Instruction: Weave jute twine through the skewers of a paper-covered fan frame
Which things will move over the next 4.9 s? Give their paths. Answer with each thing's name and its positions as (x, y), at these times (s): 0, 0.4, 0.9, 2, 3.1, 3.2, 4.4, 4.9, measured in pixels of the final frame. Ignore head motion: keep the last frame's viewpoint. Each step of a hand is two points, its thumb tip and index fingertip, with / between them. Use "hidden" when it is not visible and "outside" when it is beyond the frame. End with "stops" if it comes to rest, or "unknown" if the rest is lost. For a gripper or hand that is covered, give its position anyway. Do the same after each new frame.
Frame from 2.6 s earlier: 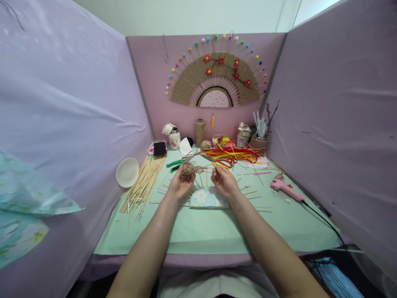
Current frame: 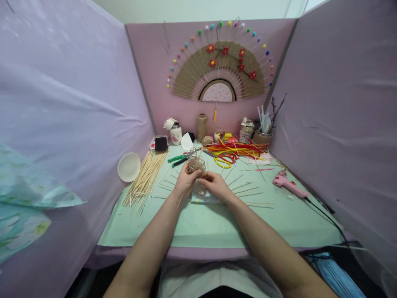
ball of jute twine: (195, 165) (194, 167) (200, 168) (194, 167) (176, 166) (173, 166) (194, 169) (201, 172)
left hand: (202, 169)/(195, 159) (203, 171)/(193, 163) (197, 167)/(197, 160) (191, 165)/(194, 162) (172, 157)/(172, 159) (172, 158)/(169, 158) (210, 172)/(209, 174) (200, 166)/(200, 169)
right hand: (198, 180)/(201, 182) (203, 174)/(205, 180) (212, 166)/(213, 170) (229, 158)/(231, 160) (261, 153)/(263, 158) (262, 152)/(264, 157) (215, 165)/(211, 165) (202, 181)/(204, 164)

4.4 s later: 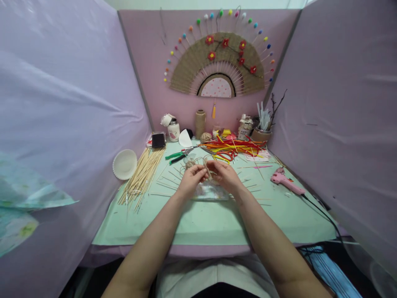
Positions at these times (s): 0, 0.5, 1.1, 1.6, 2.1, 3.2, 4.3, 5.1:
ball of jute twine: (192, 166) (199, 170) (190, 166) (199, 159) stops
left hand: (208, 169)/(207, 171) (198, 163)/(198, 166) (160, 153)/(161, 155) (146, 153)/(147, 153) (181, 158)/(183, 158) (205, 173)/(205, 175) (208, 174)/(207, 178) (209, 174)/(206, 178)
right hand: (214, 162)/(209, 162) (200, 178)/(202, 161) (242, 117)/(242, 121) (246, 126)/(248, 127) (204, 171)/(200, 170) (213, 167)/(211, 170) (210, 171)/(211, 173) (228, 164)/(228, 165)

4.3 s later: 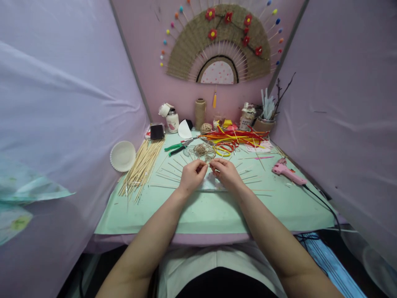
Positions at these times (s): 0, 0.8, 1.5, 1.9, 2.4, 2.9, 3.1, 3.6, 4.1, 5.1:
right hand: (210, 162)/(210, 164) (228, 154)/(229, 156) (266, 158)/(259, 152) (210, 154)/(214, 165) (212, 159)/(212, 163) (210, 161)/(209, 164) (213, 159)/(210, 158) (207, 164)/(208, 167) stops

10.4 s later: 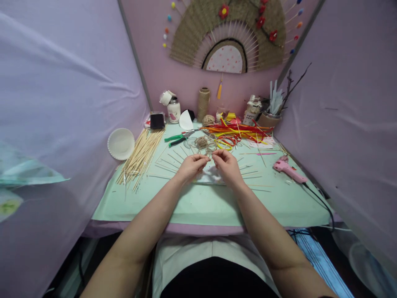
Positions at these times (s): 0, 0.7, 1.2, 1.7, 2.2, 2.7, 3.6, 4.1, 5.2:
left hand: (212, 158)/(209, 161) (212, 156)/(208, 158) (212, 156)/(207, 159) (212, 157)/(206, 158) (212, 157)/(206, 158) (212, 160)/(207, 161) (211, 158)/(205, 155) (209, 155)/(205, 158) (205, 148)/(199, 153)
right hand: (212, 155)/(213, 155) (209, 156)/(210, 159) stops

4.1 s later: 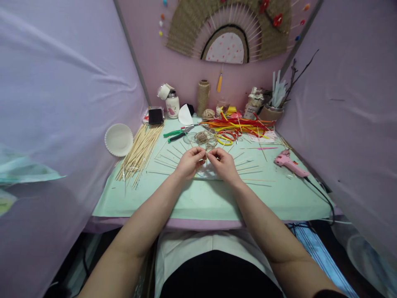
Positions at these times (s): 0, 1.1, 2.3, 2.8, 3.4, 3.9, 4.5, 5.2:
left hand: (209, 150)/(204, 154) (205, 143)/(199, 148) (207, 157)/(204, 153) (208, 153)/(204, 147) (204, 149)/(198, 144) (208, 148)/(209, 158) (205, 146)/(202, 150) (208, 154)/(207, 152)
right hand: (207, 154)/(208, 158) (209, 153)/(210, 156) (210, 156)/(206, 157) (214, 149)/(212, 151) (212, 152)/(210, 155) (215, 149)/(213, 151) (212, 152)/(212, 155) (219, 145)/(218, 148)

